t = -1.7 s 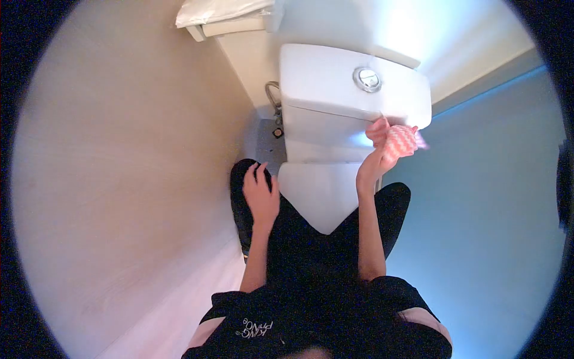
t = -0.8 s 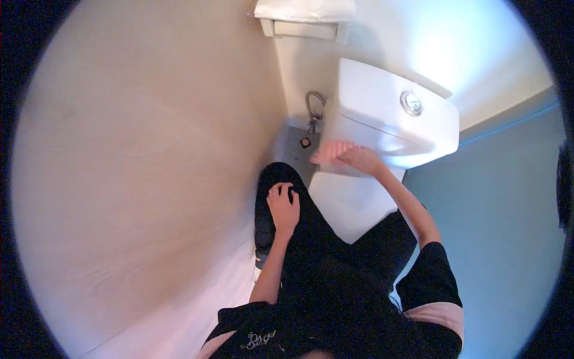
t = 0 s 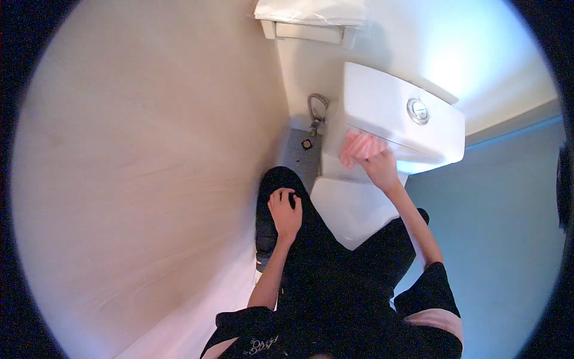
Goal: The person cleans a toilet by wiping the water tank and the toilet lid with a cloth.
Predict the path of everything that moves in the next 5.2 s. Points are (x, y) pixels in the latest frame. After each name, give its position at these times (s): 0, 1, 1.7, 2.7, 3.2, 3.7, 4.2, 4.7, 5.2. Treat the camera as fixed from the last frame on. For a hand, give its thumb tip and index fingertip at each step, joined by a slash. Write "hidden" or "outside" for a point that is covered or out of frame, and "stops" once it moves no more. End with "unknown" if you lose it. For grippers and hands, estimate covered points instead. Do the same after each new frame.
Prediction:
pink and white striped cloth: (361, 147) (366, 154) (396, 162) (443, 145) (450, 133) (424, 173) (448, 120) (449, 126) (455, 129)
left hand: (296, 197)/(292, 192) (300, 202)/(298, 198) (462, 303)/(474, 295) (498, 344)/(500, 345) (497, 320)/(506, 309) (374, 217)/(383, 203) (375, 216)/(383, 201) (376, 219)/(384, 204) (361, 219)/(341, 189)
right hand: (360, 164)/(353, 156) (376, 171)/(371, 165) (403, 180)/(400, 175) (448, 160)/(446, 145) (459, 144)/(458, 128) (426, 169)/(420, 164) (455, 132)/(460, 117) (452, 142)/(458, 130) (453, 145)/(460, 129)

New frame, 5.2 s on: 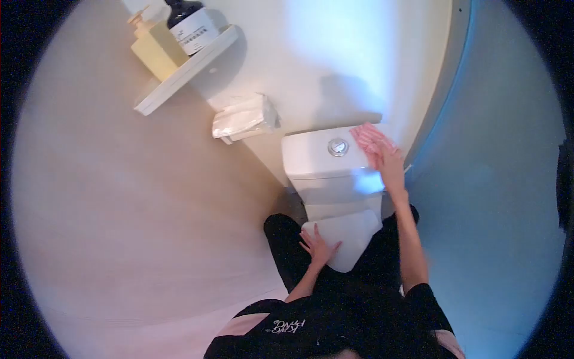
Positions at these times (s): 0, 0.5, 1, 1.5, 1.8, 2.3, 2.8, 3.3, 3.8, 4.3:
pink and white striped cloth: (373, 143) (380, 130) (372, 127) (363, 144) (363, 131) (360, 137) (367, 151) (368, 130) (346, 160) (360, 159)
left hand: (341, 243)/(317, 225) (342, 258)/(316, 225) (341, 259)/(317, 225) unknown
right hand: (378, 155)/(377, 140) (381, 136)/(384, 125) (372, 132)/(374, 123) (366, 154)/(367, 139) (367, 138)/(368, 126) (366, 144)/(369, 131) (373, 161)/(374, 147) (369, 136)/(371, 124) (333, 173)/(332, 159) (357, 168)/(364, 150)

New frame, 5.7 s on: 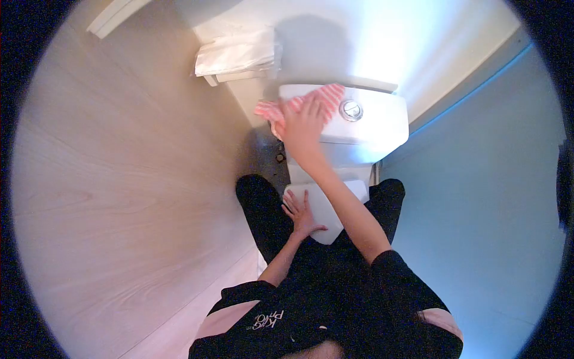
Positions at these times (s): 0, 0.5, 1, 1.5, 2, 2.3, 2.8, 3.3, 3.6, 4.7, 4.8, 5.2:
pink and white striped cloth: (300, 106) (281, 152) (289, 152) (356, 142) (368, 161) (386, 147) (412, 133) (372, 172) (362, 171) (281, 167) (281, 173) (411, 125)
right hand: (279, 120)/(287, 96) (286, 162)/(282, 152) (307, 166)/(302, 160) (363, 157)/(354, 149) (373, 169)/(365, 165) (385, 154)/(394, 140) (398, 141)/(397, 140) (373, 166)/(368, 165) (344, 173)/(348, 169) (293, 168)/(286, 171) (299, 165)/(291, 166) (394, 148)/(394, 137)

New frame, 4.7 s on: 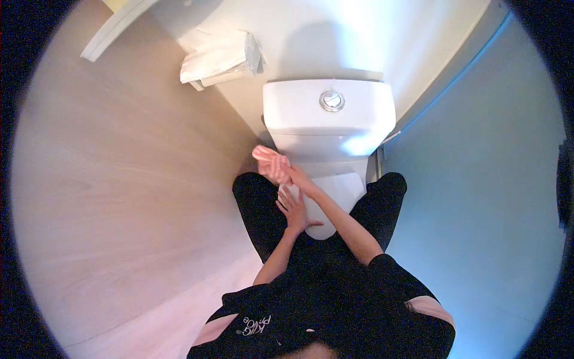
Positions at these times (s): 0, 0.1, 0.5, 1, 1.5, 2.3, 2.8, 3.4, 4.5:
pink and white striped cloth: (272, 164) (270, 169) (391, 110) (350, 92) (364, 98) (331, 97) (280, 104) (276, 104) (381, 149)
right hand: (283, 164)/(278, 167) (286, 160)/(280, 162) (374, 135)/(374, 124) (355, 96)/(358, 81) (358, 102)/(364, 87) (314, 109)/(332, 85) (272, 116)/(277, 96) (266, 133)/(254, 121) (391, 134)/(378, 138)

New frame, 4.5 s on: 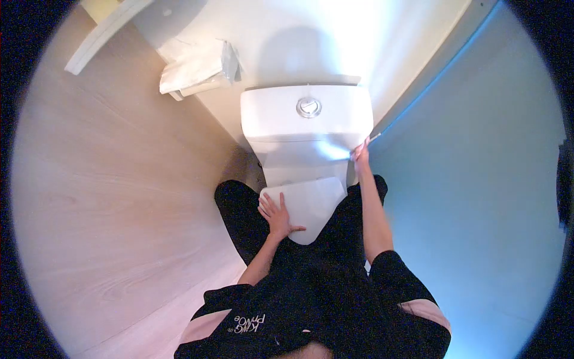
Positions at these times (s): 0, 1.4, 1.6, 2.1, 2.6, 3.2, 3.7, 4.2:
pink and white striped cloth: (361, 151) (278, 163) (260, 152) (308, 116) (253, 111) (255, 146) (260, 124) (349, 129)
right hand: (369, 135)/(357, 140) (294, 149)/(289, 160) (284, 147)/(282, 155) (304, 127)/(301, 126) (243, 128)/(239, 111) (251, 156)/(246, 143) (249, 136)/(248, 121) (345, 129)/(347, 113)

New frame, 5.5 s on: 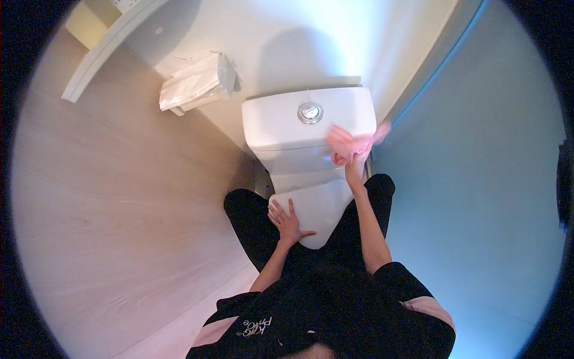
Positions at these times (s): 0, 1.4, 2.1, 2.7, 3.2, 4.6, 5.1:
pink and white striped cloth: (353, 144) (271, 178) (339, 172) (348, 145) (251, 128) (318, 130) (283, 118)
right hand: (347, 149)/(360, 137) (271, 187)/(265, 181) (347, 174)/(341, 173) (344, 150)/(334, 132) (247, 152)/(234, 137) (317, 149)/(310, 131) (292, 103)/(291, 98)

